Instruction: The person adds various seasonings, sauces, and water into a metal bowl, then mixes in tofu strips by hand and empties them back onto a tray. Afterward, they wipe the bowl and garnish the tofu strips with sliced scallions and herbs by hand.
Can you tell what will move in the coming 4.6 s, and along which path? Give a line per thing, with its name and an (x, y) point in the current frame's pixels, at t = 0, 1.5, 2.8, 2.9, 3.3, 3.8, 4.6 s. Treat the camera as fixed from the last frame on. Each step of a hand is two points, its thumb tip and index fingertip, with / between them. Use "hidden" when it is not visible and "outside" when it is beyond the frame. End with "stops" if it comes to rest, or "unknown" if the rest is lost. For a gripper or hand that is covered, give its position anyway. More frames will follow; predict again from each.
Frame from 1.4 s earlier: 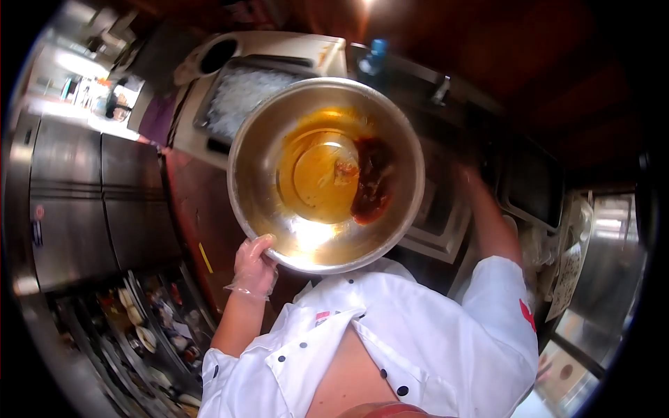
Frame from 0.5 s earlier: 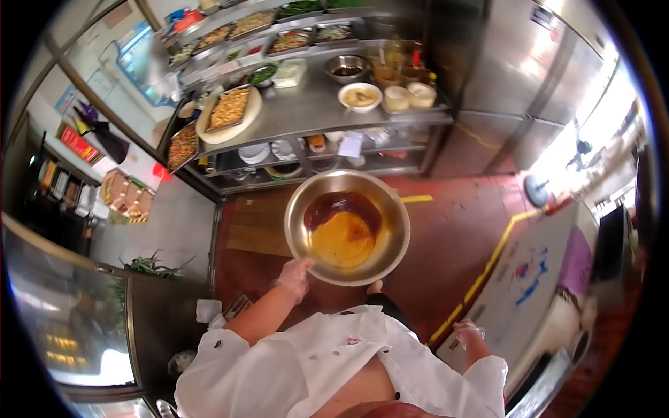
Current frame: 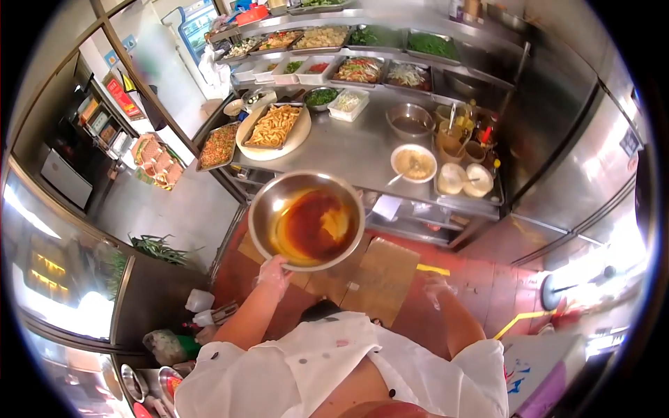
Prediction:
large round metal mixing bowl: (306, 220) (340, 142) (339, 148) (344, 146) (339, 144) stops
pile of golden tofu strips: (273, 126) (273, 126) (273, 126) (273, 126) (273, 126) (276, 132) (282, 142)
left hand: (285, 259)/(283, 256) (316, 158)/(317, 158) (309, 153)/(310, 157) (311, 150)/(312, 155) (299, 154)/(301, 159) (257, 146)/(258, 148) (251, 122)/(253, 124)
right hand: (432, 297)/(428, 292) (453, 275)/(446, 267) (402, 249)/(402, 250) (404, 270)/(405, 268) (402, 266)/(403, 268) (411, 258)/(408, 255) (413, 245)/(413, 241)

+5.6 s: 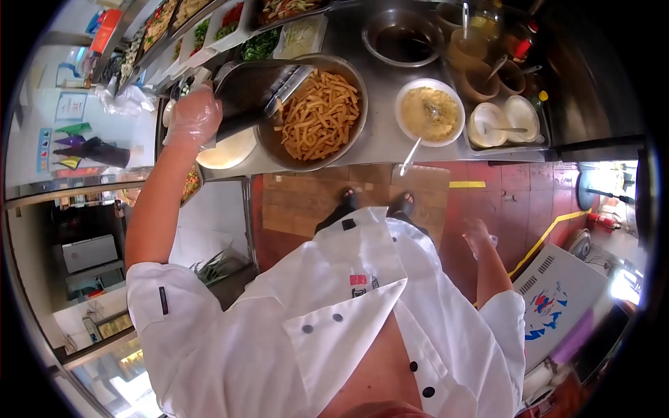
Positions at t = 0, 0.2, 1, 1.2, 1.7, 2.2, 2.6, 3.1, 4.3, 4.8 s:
large round metal mixing bowl: (311, 113) (311, 113) (311, 113) (311, 113) (317, 110) (314, 111) (309, 128) (317, 128) (335, 119) (309, 122)
dark rectangular metal tray: (256, 96) (244, 100) (221, 132) stops
pile of golden tofu strips: (317, 115) (319, 115) (319, 115) (319, 115) (318, 106) (319, 111) (316, 122) (318, 123) (337, 118) (313, 115)
left hand: (212, 96)/(204, 91) (195, 120)/(189, 112) (211, 170)/(213, 172) (223, 173)/(227, 176) (298, 158)/(301, 158) (286, 171)/(285, 171) (283, 171)/(281, 173) (288, 171)/(289, 173) (305, 162)/(304, 164) (279, 174)/(278, 174)
right hand: (463, 230)/(462, 228) (452, 228)/(449, 226) (312, 122)/(322, 125) (336, 105)/(342, 101) (295, 147)/(301, 150) (298, 160)/(299, 158) (310, 169)/(309, 168) (316, 166)/(316, 164) (324, 150)/(333, 144) (308, 149)/(305, 143)

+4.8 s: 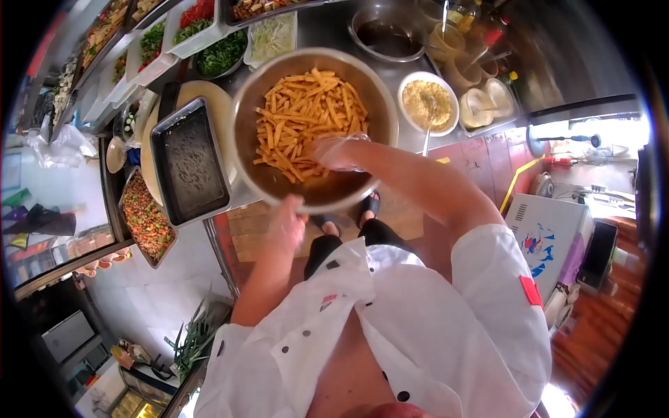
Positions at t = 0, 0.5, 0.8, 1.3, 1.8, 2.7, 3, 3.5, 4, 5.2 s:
large round metal mixing bowl: (315, 131) (317, 126) (322, 144) (327, 146) (328, 125) (311, 156) (313, 158) (321, 143) (314, 142) (322, 127)
pile of golden tofu strips: (310, 122) (311, 112) (316, 138) (324, 147) (327, 131) (307, 152) (305, 121) (314, 131) (315, 141) (318, 119)
left hand: (295, 199)/(293, 198) (307, 199)/(307, 201) (310, 200)/(311, 201) (300, 195)/(305, 201) (308, 175)/(309, 179) (298, 212)/(299, 213) (305, 219)/(302, 213) (295, 196)/(298, 200) (289, 193)/(290, 196) (307, 197)/(304, 196)
right hand: (325, 161)/(317, 155) (338, 158)/(329, 157) (349, 184)/(342, 181) (297, 147)/(291, 145) (366, 162)/(369, 153) (326, 198)/(327, 197) (334, 166)/(329, 161) (308, 195)/(310, 188) (345, 99)/(354, 107) (325, 172)/(321, 171)

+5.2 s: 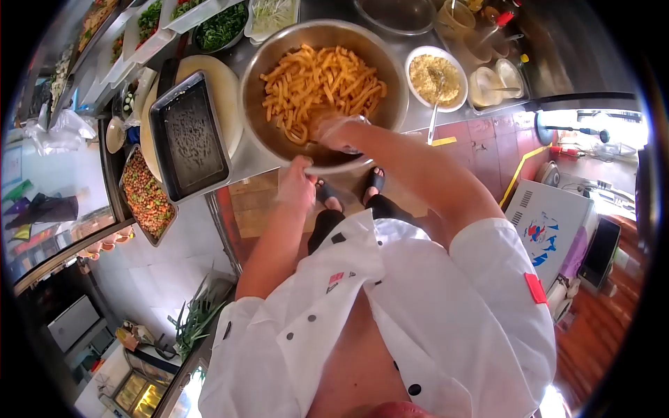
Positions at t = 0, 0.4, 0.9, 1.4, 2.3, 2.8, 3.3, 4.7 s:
large round metal mixing bowl: (324, 97) (321, 98) (319, 108) (320, 118) (313, 112) (307, 103) (312, 112) (314, 119)
pile of golden tofu strips: (321, 90) (316, 95) (313, 99) (314, 122) (303, 114) (302, 98) (308, 111) (298, 121)
left hand: (308, 169)/(305, 168) (299, 156)/(300, 158) (305, 170)/(303, 171) (285, 168)/(289, 175) (292, 180)/(287, 177) (292, 160)/(297, 166) (300, 172)/(298, 174) (293, 179)/(290, 180)
right hand: (328, 144)/(323, 143) (331, 148)/(327, 147) (327, 161)/(321, 159) (291, 96)/(285, 96) (312, 166)/(313, 168) (319, 150)/(312, 151) (336, 166)/(327, 164) (321, 163)/(313, 157)

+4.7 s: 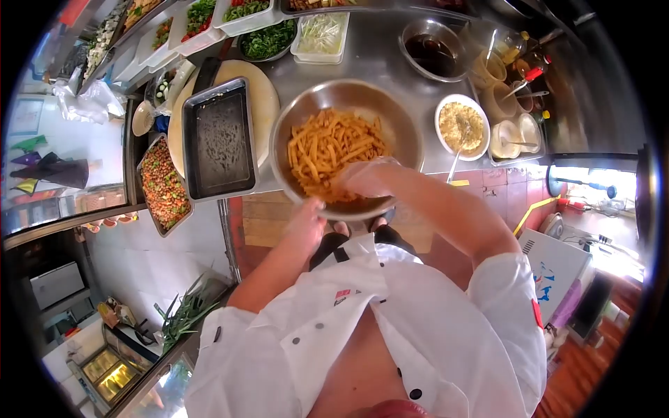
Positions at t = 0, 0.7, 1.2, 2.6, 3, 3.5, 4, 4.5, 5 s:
large round metal mixing bowl: (347, 149) (349, 123) (356, 136) (134, 175) (116, 169) (127, 160) (125, 159) (119, 168) (117, 162)
pile of golden tofu strips: (333, 149) (342, 103) (352, 134) (101, 212) (145, 158) (158, 148) (166, 145) (155, 151) (156, 150)
left hand: (318, 202)/(315, 203) (328, 195)/(327, 197) (330, 186)/(332, 188) (115, 195)/(110, 179) (123, 201)/(120, 201) (131, 206)/(121, 192) (126, 202)/(115, 184) (120, 211)/(107, 194) (114, 199)/(103, 182)
right hand: (350, 194)/(342, 187) (348, 156)/(341, 148) (350, 168)/(348, 165) (227, 126)/(236, 145) (219, 134)/(217, 143) (237, 118)/(238, 126) (229, 139)/(240, 135) (214, 152)/(219, 156) (208, 171)/(207, 176)

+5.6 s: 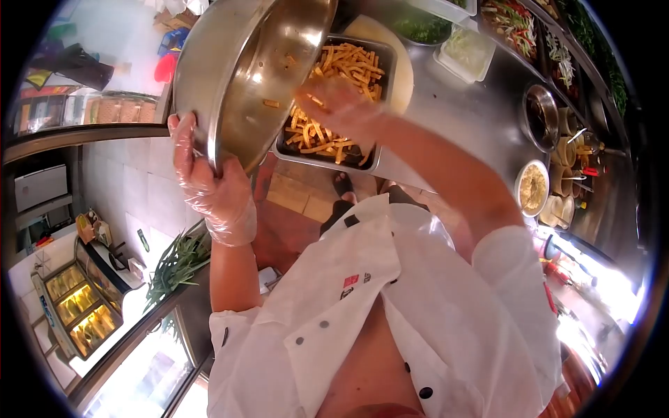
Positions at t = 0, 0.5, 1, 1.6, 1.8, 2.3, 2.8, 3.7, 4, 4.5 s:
large round metal mixing bowl: (251, 75) (237, 67) (296, 48) (296, 49) (276, 49) (300, 64) (313, 62) (345, 40) (306, 42) (244, 115)
left hand: (210, 151)/(194, 117) (184, 157)/(156, 119) (230, 117)/(217, 69) (226, 119)/(194, 96) (204, 135)/(171, 102) (229, 135)/(187, 98) (234, 140)/(207, 100) (239, 154)/(248, 119) (232, 162)/(222, 133) (203, 212)/(183, 192)
right hand: (308, 110)/(300, 91) (288, 19)/(276, 12) (262, 21)/(243, 7) outside (244, 132)/(246, 125) (271, 91)/(269, 83) (301, 26)/(309, 24) (327, 85)/(309, 96) (345, 100)/(336, 119) (373, 35)/(345, 44)

